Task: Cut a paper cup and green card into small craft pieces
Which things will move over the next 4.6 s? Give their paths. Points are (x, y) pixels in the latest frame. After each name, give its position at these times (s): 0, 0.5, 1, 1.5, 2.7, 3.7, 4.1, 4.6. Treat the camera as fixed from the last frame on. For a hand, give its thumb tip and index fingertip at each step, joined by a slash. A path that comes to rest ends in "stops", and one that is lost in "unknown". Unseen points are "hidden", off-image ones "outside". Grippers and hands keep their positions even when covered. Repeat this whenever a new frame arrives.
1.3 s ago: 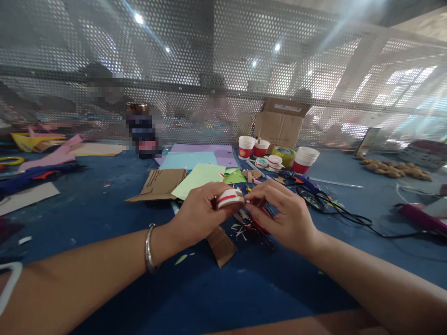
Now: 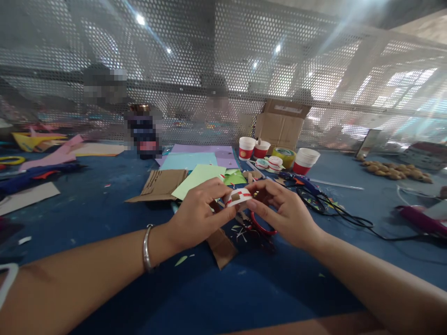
wide white paper cup base: (239, 200) (238, 205) (236, 207) (233, 213) (238, 209) (242, 209) (241, 209) (240, 206)
small white paper cup base: (237, 194) (236, 198) (235, 200) (232, 206) (237, 196) stops
left hand: (241, 206)/(235, 208) (238, 209)/(239, 210) (241, 212)/(241, 213) (238, 218)/(240, 220) (244, 201)/(242, 200) (248, 203)/(246, 201) (246, 203)/(244, 200) (246, 208)/(238, 206)
right hand: (247, 202)/(245, 193) (248, 208)/(243, 196) (251, 209)/(242, 202) (246, 216)/(244, 210) (246, 207)/(247, 201) (256, 208)/(246, 202) (255, 206)/(244, 198) (253, 202)/(249, 197)

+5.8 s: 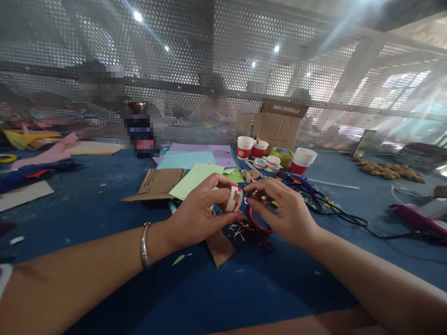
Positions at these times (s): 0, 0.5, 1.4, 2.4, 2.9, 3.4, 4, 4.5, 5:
wide white paper cup base: (237, 200) (239, 206) (231, 214) (241, 210) (241, 206) (243, 195) (244, 200) (244, 212) (240, 218)
small white paper cup base: (231, 198) (232, 203) hidden (230, 213) (229, 208) (216, 189) (220, 197) (220, 199) (223, 193)
left hand: (244, 216)/(230, 216) (243, 222)/(231, 221) (246, 234)/(234, 214) (247, 234)/(246, 202) (245, 231)/(242, 195) (227, 198)/(229, 182) (227, 188)/(225, 181) (225, 186)/(223, 181) (222, 190)/(226, 183)
right hand: (252, 200)/(245, 194) (248, 203)/(244, 199) (248, 210)/(247, 212) (244, 213)/(237, 195) (246, 210)/(238, 188) (253, 193)/(249, 183) (250, 194)/(248, 189) (249, 204)/(247, 203) (243, 209)/(241, 208)

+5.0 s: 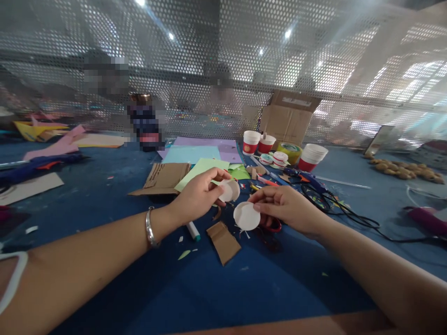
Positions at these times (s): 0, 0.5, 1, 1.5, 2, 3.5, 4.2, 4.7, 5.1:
small white paper cup base: (229, 191) (220, 185) (220, 177) stops
brown cardboard scrap: (223, 242) (223, 242) (222, 241) (228, 189) (223, 181) (224, 173) (237, 184) (237, 185) (236, 188)
red and yellow scissors: (271, 221) (271, 221) (271, 221) (271, 205) (266, 198) (267, 194) (267, 200) stops
left hand: (229, 188)/(232, 180) (219, 182)/(221, 185) (224, 252)/(218, 224) (233, 186)/(225, 183) (227, 173)/(220, 176) (225, 166)/(219, 170) (237, 180)/(224, 179) (236, 178)/(221, 178) (236, 180)/(230, 184)
right hand: (250, 207)/(248, 206) (249, 209)/(244, 210) (267, 188)/(268, 193) (275, 209)/(276, 206) (264, 198)/(266, 197) (254, 209)/(252, 195) (248, 215)/(239, 197) (248, 213)/(239, 200) (248, 213)/(240, 200)

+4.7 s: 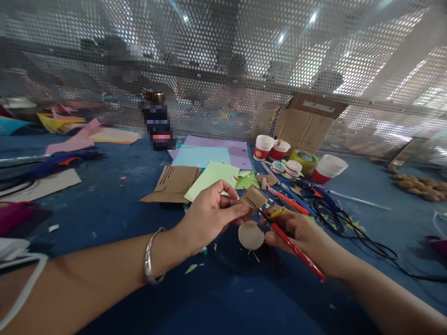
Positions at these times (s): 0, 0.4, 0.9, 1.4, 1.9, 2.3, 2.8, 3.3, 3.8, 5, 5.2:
brown cardboard scrap: (250, 203) (248, 206) (246, 201) (243, 216) (246, 233) (246, 232) (242, 193) (251, 199) (254, 202) (256, 208) (256, 210)
red and yellow scissors: (283, 231) (284, 230) (283, 228) (290, 217) (288, 221) (288, 223) (287, 221) (288, 229) (288, 232) (287, 237) (288, 238)
left hand: (252, 203)/(236, 199) (251, 204)/(244, 206) (249, 199)/(240, 204) (247, 211)/(241, 215) (254, 232)/(243, 233) (253, 230)/(243, 230) (246, 192)/(239, 198) (253, 200)/(247, 206) (255, 204)/(247, 211) (259, 213)/(248, 218) (259, 215)/(248, 220)
right hand: (261, 242)/(252, 222) (262, 241)/(253, 223) (262, 239)/(258, 225) (271, 224)/(272, 214) (270, 226)/(270, 214) (269, 230)/(269, 218) (270, 230)/(269, 218) (268, 238)/(265, 221) (265, 241)/(270, 236) (260, 240)/(280, 247) (260, 238)/(277, 245)

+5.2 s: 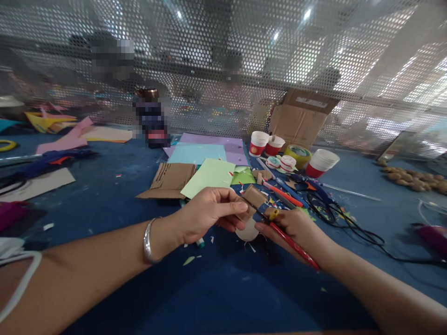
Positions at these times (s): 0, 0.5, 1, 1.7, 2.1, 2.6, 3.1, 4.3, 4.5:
brown cardboard scrap: (249, 202) (249, 206) (247, 207) (215, 235) (217, 242) stops
red and yellow scissors: (280, 227) (279, 228) (280, 231) (281, 228) (283, 216) (284, 214) (287, 223) (285, 234) (287, 235)
small brown cardboard cutout: hidden hidden hidden (235, 209) (232, 211) (232, 189) (245, 201) (253, 214) (254, 214)
left hand: (252, 205)/(242, 211) (253, 212)/(241, 215) (251, 213)/(239, 216) (225, 234)/(218, 238) (236, 219)/(239, 207) (243, 194)/(238, 185) (250, 195)/(238, 196) (257, 210)/(243, 209) (257, 211)/(242, 209)
right hand: (254, 228)/(270, 234) (252, 232)/(266, 236) (256, 226)/(273, 237) (264, 219)/(274, 227) (267, 212)/(278, 216) (263, 213)/(275, 215) (262, 247)/(267, 225) (261, 231)/(279, 236) (263, 231)/(283, 235)

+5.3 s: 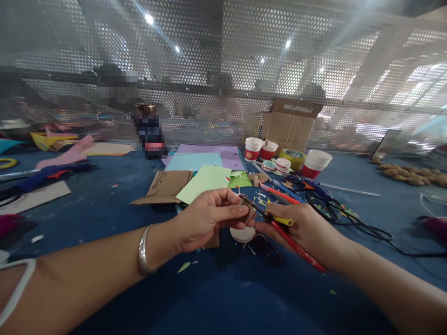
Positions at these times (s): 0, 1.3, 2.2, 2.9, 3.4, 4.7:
small brown cardboard cutout: (244, 210) (245, 227) (241, 233) (242, 236) (245, 236) (246, 227)
left hand: (252, 208)/(238, 208) (246, 224)/(246, 224) (241, 212)/(237, 216) (240, 218)/(239, 221) (257, 222)/(258, 220) (251, 216)/(255, 221)
right hand: (256, 228)/(260, 228) (279, 219)/(277, 213) (274, 212)/(273, 205) (250, 219)/(251, 225) (252, 219)/(250, 223) (255, 234)/(251, 222)

